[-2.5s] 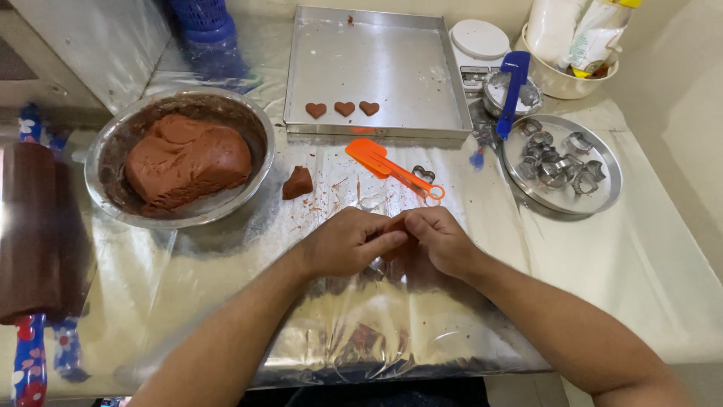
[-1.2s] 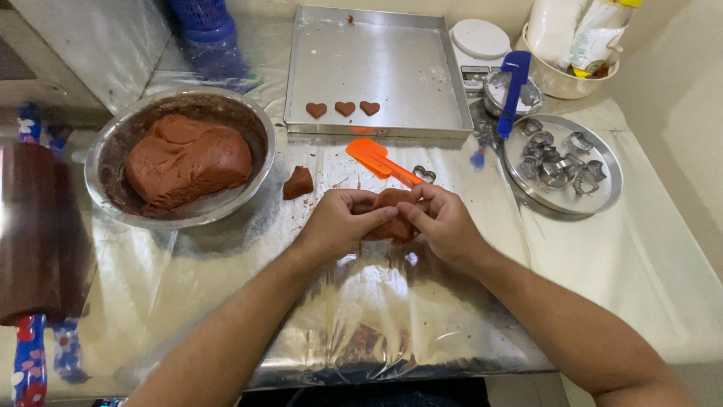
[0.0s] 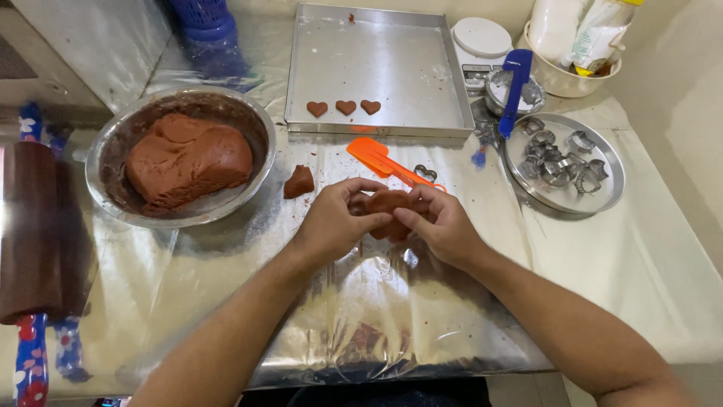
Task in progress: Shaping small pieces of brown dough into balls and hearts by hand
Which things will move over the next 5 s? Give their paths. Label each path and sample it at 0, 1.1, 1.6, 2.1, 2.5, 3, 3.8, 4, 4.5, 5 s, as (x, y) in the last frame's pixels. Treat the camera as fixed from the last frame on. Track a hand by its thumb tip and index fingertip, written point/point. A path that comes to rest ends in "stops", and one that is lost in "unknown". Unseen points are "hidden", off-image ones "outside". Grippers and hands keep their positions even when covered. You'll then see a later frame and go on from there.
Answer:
small piece of brown dough: (391, 213) (396, 222) (397, 223) (399, 224) (395, 216) (394, 212) (387, 233) (390, 234) (383, 227) (387, 210)
left hand: (395, 220)/(389, 188) (394, 216)/(392, 216) (391, 228)/(397, 221) (383, 218)/(397, 203) (394, 216)/(398, 194) (390, 218)/(393, 206) (387, 213)/(402, 224) (391, 224)/(396, 222) stops
right hand: (395, 213)/(399, 208) (396, 212)/(389, 206) (399, 217)/(396, 200) (404, 218)/(401, 192) (406, 215)/(400, 205) (400, 219)/(399, 190) (399, 222)/(391, 229) (412, 219)/(395, 227) (397, 227)/(388, 219) (410, 225)/(393, 179)

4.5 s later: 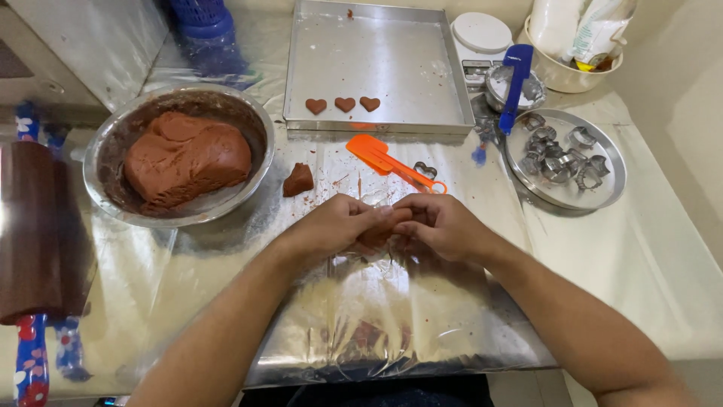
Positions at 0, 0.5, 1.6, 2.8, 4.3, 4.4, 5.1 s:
small piece of brown dough: (383, 225) (386, 208) (307, 197) (312, 200) (305, 211) (306, 208) (340, 186)
left hand: (393, 210)/(392, 225) (400, 227)/(392, 219) (272, 162)/(277, 122) (274, 166)/(272, 117) (240, 158)/(238, 105) (242, 161)/(239, 110) (319, 146)/(326, 131)
right hand: (397, 225)/(388, 217) (410, 222)/(393, 177) (325, 238)/(305, 165) (341, 228)/(306, 162) (339, 243)/(296, 172) (338, 234)/(293, 172) (359, 134)/(323, 160)

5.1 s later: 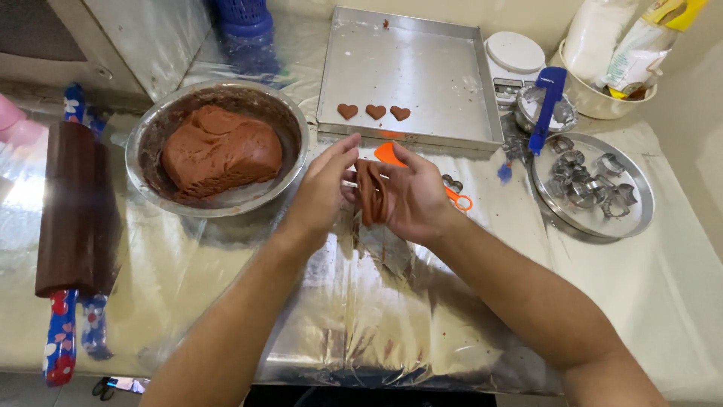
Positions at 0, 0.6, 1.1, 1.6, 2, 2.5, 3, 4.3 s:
small piece of brown dough: (371, 192) (397, 196) (405, 188) (410, 173) (398, 180) (391, 183) (381, 203) (351, 212)
left hand: (357, 151)/(362, 136) (373, 169)/(387, 156) (419, 213)/(408, 182) (415, 207)/(398, 187) (408, 199)/(394, 176) (392, 203)/(389, 192) (366, 163)/(388, 195) (336, 153)/(359, 207)
right hand: (394, 143)/(355, 165) (400, 126)/(401, 163) (426, 118)/(422, 165) (479, 128)/(404, 123) (459, 135)/(380, 125) (434, 135)/(386, 171) (414, 139)/(369, 147) (396, 190)/(371, 175)

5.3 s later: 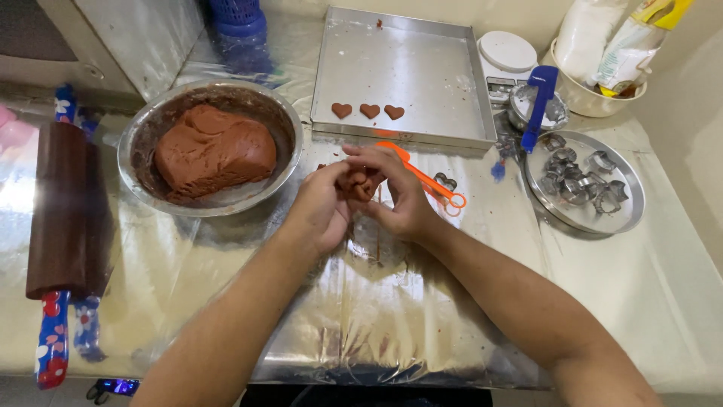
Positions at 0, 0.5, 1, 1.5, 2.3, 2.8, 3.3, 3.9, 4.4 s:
small piece of brown dough: (358, 185) (366, 181) (370, 183) (364, 171) (365, 168) (381, 156) (378, 167) (407, 188) (339, 207)
left hand: (352, 164)/(359, 166) (360, 155)/(374, 152) (372, 158)/(383, 160) (369, 164)/(364, 127) (356, 155)/(355, 137) (365, 182)/(368, 142) (377, 186)/(376, 149) (401, 196)/(399, 159) (286, 154)/(288, 108)
right hand: (350, 211)/(347, 156) (355, 190)/(361, 177) (376, 177)/(380, 131) (375, 167)/(359, 145) (358, 189)/(358, 149) (368, 164)/(375, 130) (362, 174)/(365, 150) (438, 139)/(391, 126) (367, 256)/(340, 167)

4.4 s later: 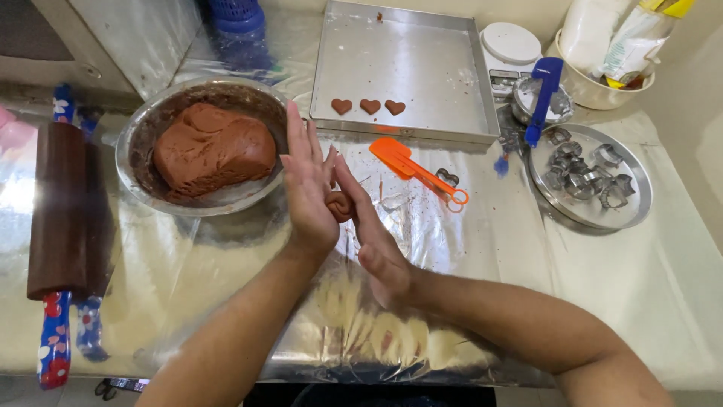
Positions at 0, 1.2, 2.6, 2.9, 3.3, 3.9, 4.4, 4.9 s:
small piece of brown dough: (338, 206) (333, 201) (376, 182) (387, 166) (388, 177) (347, 192) (350, 190) (401, 178)
left hand: (283, 152)/(285, 105) (282, 143)/(297, 103) (307, 156)/(347, 156) (315, 154)/(346, 152) (321, 152)/(351, 148) (328, 146)/(356, 169) (337, 155)/(355, 166) (337, 159)/(348, 141)
right hand: (366, 256)/(339, 164) (358, 254)/(331, 169) (376, 146)/(355, 140) (403, 140)/(369, 142) (381, 134)/(377, 170) (380, 180)/(345, 145) (351, 185)/(344, 159) (426, 140)/(381, 177)

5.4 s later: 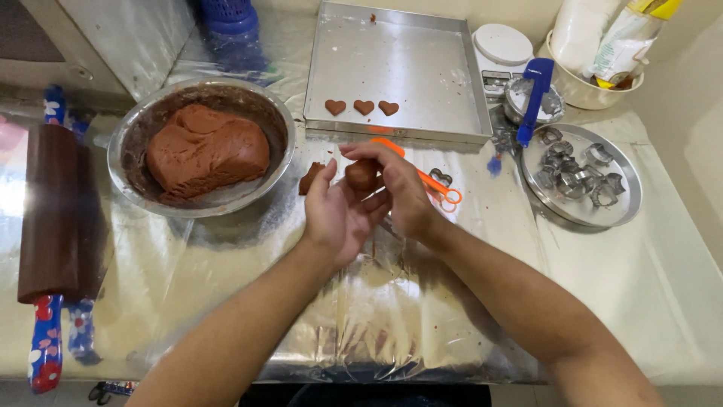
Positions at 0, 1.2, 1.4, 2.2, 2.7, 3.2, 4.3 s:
small piece of brown dough: (363, 175) (353, 177) (367, 163) (374, 181) (379, 185) (380, 184) (377, 171)
left hand: (331, 158)/(368, 176) (326, 150)/(351, 154) (351, 151)/(364, 158) (396, 183)/(387, 183) (378, 165)/(382, 178) (399, 202)/(389, 188) (380, 169)/(381, 173)
right hand: (398, 154)/(363, 164) (341, 196)/(343, 154) (352, 178)/(369, 140) (347, 192)/(358, 171) (352, 191)/(356, 162) (351, 185)/(364, 164) (353, 187)/(369, 143)

